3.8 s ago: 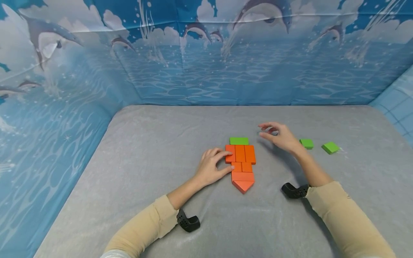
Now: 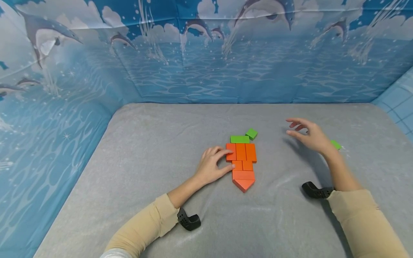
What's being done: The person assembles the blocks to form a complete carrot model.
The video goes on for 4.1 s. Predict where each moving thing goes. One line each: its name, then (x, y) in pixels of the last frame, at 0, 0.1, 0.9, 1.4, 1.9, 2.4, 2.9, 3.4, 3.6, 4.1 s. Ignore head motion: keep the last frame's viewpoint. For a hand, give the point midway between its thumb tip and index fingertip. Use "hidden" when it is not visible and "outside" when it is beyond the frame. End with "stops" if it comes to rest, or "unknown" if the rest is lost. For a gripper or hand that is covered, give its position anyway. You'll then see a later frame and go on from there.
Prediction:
small green square block: (335, 145) (335, 145) (335, 145) (331, 148) (314, 138) (260, 125) (235, 127) (230, 130) stops
right hand: (293, 125) (309, 126) (339, 143) (338, 145) (322, 137) (269, 125) (243, 127) (239, 129) stops

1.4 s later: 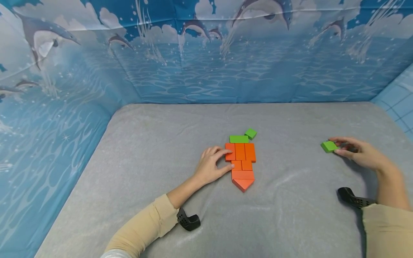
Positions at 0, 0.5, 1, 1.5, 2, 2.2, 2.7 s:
small green square block: (329, 147) (312, 137) (258, 125) (233, 127) (228, 130) stops
right hand: (337, 145) (321, 136) (267, 124) (242, 127) (238, 129) stops

